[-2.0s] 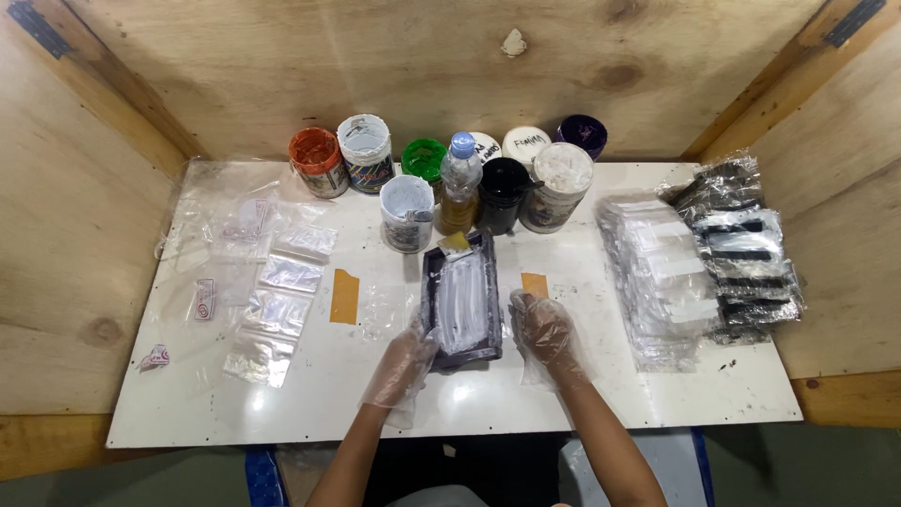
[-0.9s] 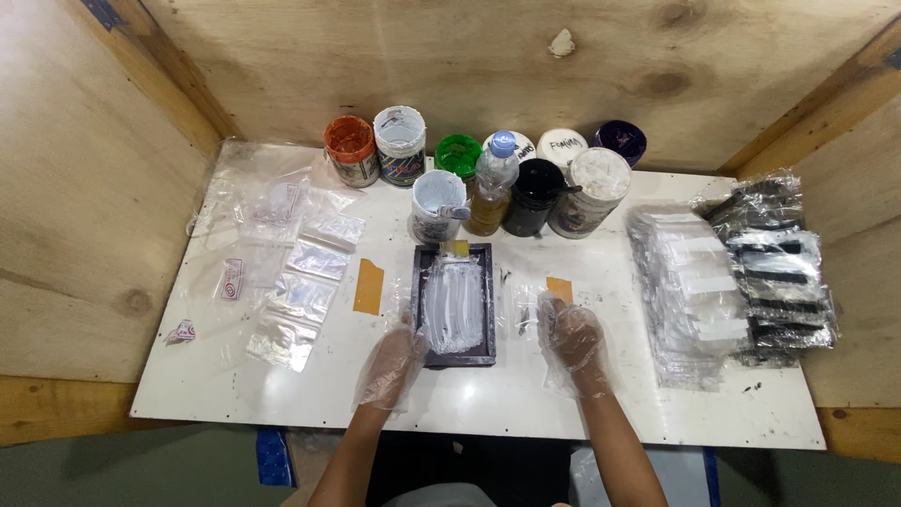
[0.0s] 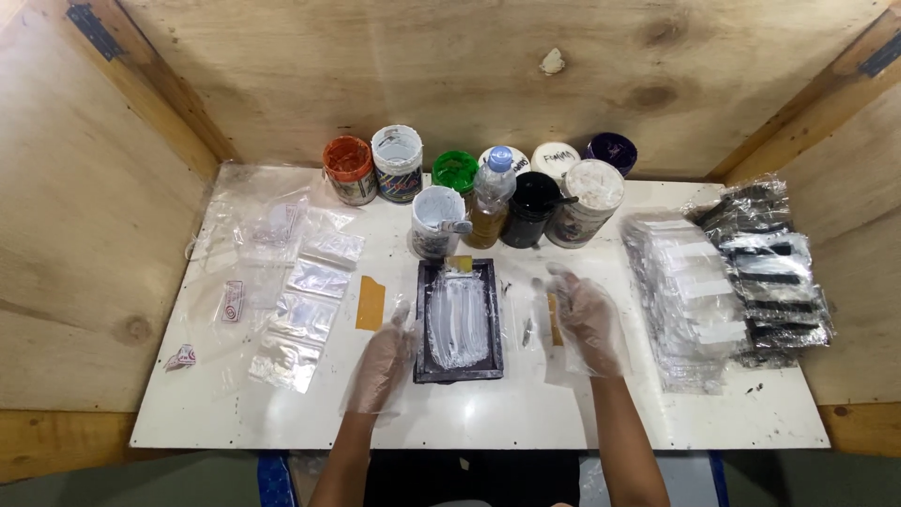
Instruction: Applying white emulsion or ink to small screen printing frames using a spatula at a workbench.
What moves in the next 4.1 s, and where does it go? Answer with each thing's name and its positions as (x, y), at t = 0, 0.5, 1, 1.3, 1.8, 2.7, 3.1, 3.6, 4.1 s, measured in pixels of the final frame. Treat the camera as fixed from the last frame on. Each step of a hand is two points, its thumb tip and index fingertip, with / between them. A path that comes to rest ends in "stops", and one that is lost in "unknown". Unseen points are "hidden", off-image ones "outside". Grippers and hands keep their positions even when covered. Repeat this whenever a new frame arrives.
small yellow squeegee: (459, 265) (460, 269) (468, 279) (470, 292) (467, 344) (461, 324) (462, 357) (471, 278) (467, 273)
left hand: (410, 337)/(408, 311) (437, 337)/(424, 312) (438, 340)/(432, 293) stops
right hand: (565, 308)/(562, 319) (471, 268)/(472, 262) (471, 287)/(477, 277) (476, 302)/(480, 293) (483, 346)/(490, 340) (481, 321)/(477, 322) (489, 360)/(489, 346) (473, 281)/(487, 272) (495, 264)/(495, 258)

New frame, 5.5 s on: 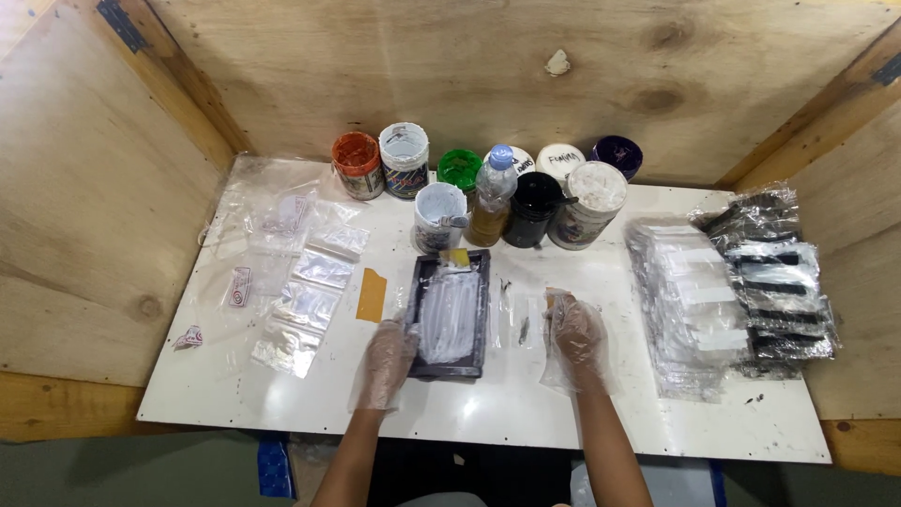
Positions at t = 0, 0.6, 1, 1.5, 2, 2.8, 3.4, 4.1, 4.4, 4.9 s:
dark screen printing frame with white ink: (449, 314) (393, 316) (419, 319) stops
small yellow squeegee: (455, 258) (395, 258) (426, 265) (426, 265) (419, 265) (421, 293) (425, 340) (424, 315) (425, 271) (414, 269)
left hand: (415, 331)/(405, 328) (360, 339)/(350, 340) (388, 336)/(375, 331) (389, 338)/(376, 327) (388, 332)/(373, 311) (387, 321)/(384, 307) (384, 315)/(374, 296) stops
right hand: (554, 312)/(562, 308) (549, 313)/(559, 305) (547, 309)/(556, 298) (521, 305)/(526, 299) (420, 274)/(422, 269) (432, 297)/(431, 285) (444, 342)/(429, 326) (433, 316)/(440, 302) (426, 273)/(432, 270) (427, 265)/(434, 267)

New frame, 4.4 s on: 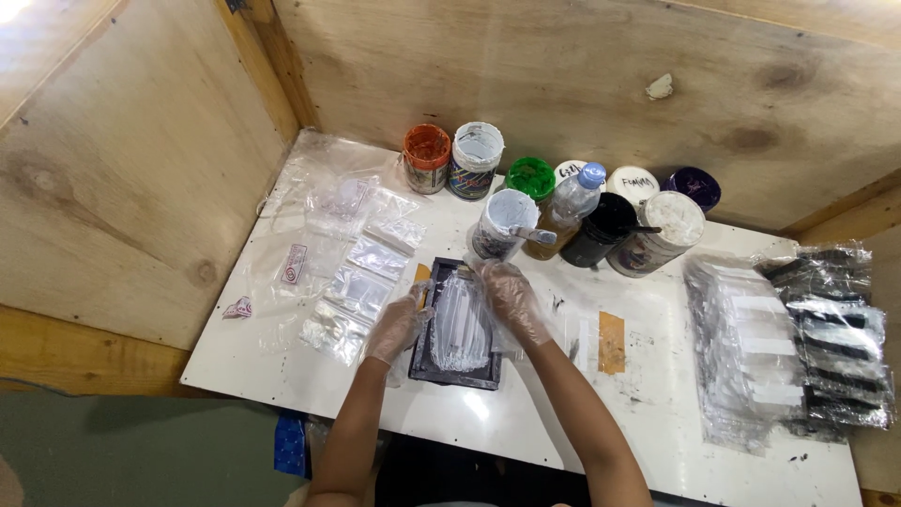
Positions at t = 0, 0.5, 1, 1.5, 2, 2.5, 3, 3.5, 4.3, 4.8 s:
dark screen printing frame with white ink: (459, 324) (459, 324) (459, 324) (459, 324) (458, 319) (459, 318) (442, 305) (391, 304) (410, 315) (410, 315)
small yellow squeegee: (474, 270) (468, 268) (468, 264) (468, 264) (468, 264) (467, 262) (444, 245) (390, 248) (410, 257) (410, 257)
left hand: (427, 309)/(420, 288) (430, 309)/(422, 288) (429, 310)/(422, 293) (434, 319)/(419, 302) (424, 321)/(410, 304) (428, 316)/(418, 312) (417, 316)/(409, 323) (357, 315)/(349, 321) (610, 409)/(594, 373) (615, 395)/(599, 394)
right hand: (479, 273)/(485, 271) (486, 266)/(490, 269) (482, 282)/(492, 275) (579, 305)/(609, 287) (620, 301)/(680, 286) (622, 321)/(649, 291) (597, 315)/(619, 301) (638, 303)/(662, 300) (650, 308)/(728, 323) (625, 315)/(702, 311)

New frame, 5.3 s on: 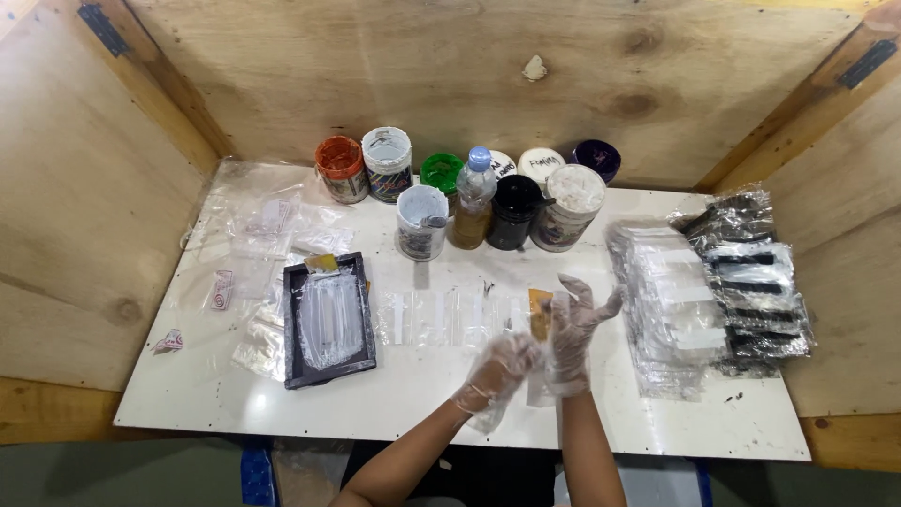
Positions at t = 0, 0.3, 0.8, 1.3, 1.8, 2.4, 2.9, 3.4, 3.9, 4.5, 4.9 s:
left hand: (529, 351)/(524, 348) (486, 289)/(444, 262) (426, 299)/(386, 255) (351, 316)/(375, 256) (349, 305)/(381, 251) (384, 293)/(382, 308) (375, 282)/(378, 279) (367, 289)/(370, 297) (376, 284)/(379, 292) (376, 290)/(378, 302) (380, 292)/(379, 300)
right hand: (549, 297)/(612, 284) (467, 344)/(481, 318) (397, 377)/(408, 364) (432, 374)/(440, 368) (417, 404)/(430, 405) (420, 393)/(428, 395) (467, 339)/(464, 342) (522, 310)/(535, 272) (526, 302)/(535, 272) (536, 295)/(554, 268) (538, 297)/(559, 269)

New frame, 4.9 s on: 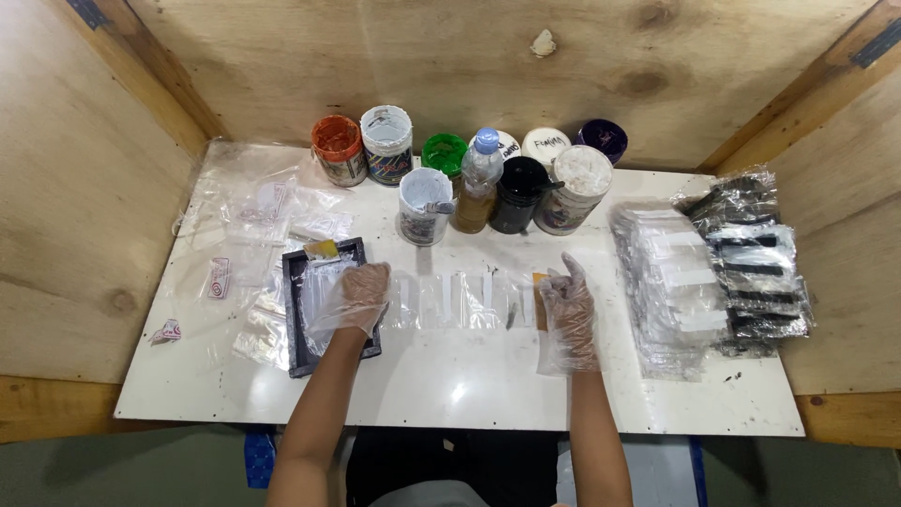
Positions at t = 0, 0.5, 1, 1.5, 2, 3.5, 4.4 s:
strip of clear plastic bags: (462, 300) (467, 291) (480, 300) (519, 282) (646, 261) (700, 270) (690, 280)
left hand: (380, 279)/(379, 287) (395, 270)/(394, 261) (404, 257)/(405, 256) (459, 260)/(448, 254) (600, 215)/(600, 198) (685, 191)/(710, 174) (408, 287)/(395, 259)
right hand: (543, 282)/(563, 254) (549, 285)/(563, 261) (565, 286)/(587, 260) (586, 281)/(619, 262) (665, 289)/(715, 299) (737, 341)/(779, 339) (700, 316)/(739, 334)

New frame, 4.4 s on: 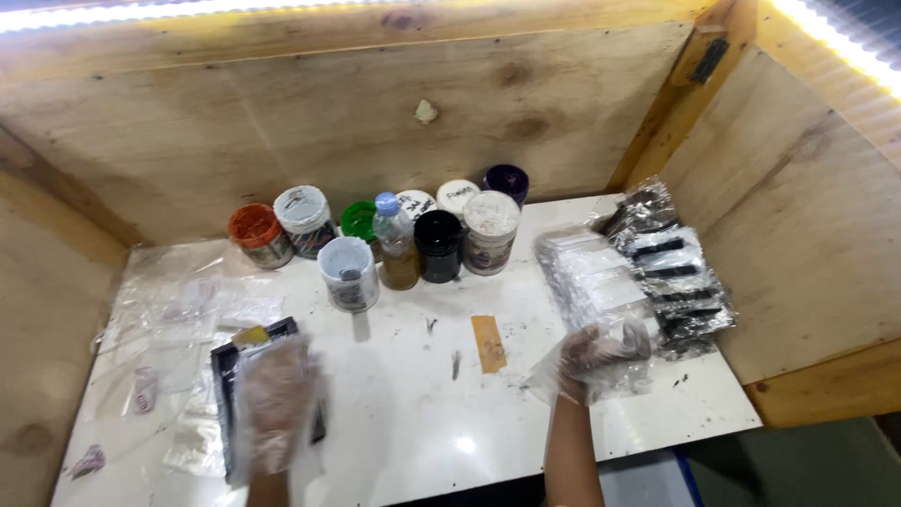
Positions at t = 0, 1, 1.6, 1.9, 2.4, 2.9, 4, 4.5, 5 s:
dark screen printing frame with white ink: (265, 394) (285, 403) (458, 364) (505, 337) (528, 330) stops
small yellow squeegee: (251, 338) (272, 340) (449, 308) (494, 285) (517, 279) stops
left hand: (336, 354)/(319, 329) (243, 429)/(236, 448) (425, 387)/(406, 363) (480, 363)/(453, 333) (509, 356)/(492, 332) (309, 342)/(287, 333) (246, 361)/(247, 357) (251, 364)/(255, 358) (243, 366)/(242, 371)
right hand: (601, 325)/(637, 335) (561, 317)/(582, 307) (582, 316)/(605, 305) (612, 322)/(636, 314) (587, 324)/(601, 313) (489, 337)/(495, 327) (452, 333)/(454, 307) (453, 336)/(454, 307) (452, 332)/(451, 314)

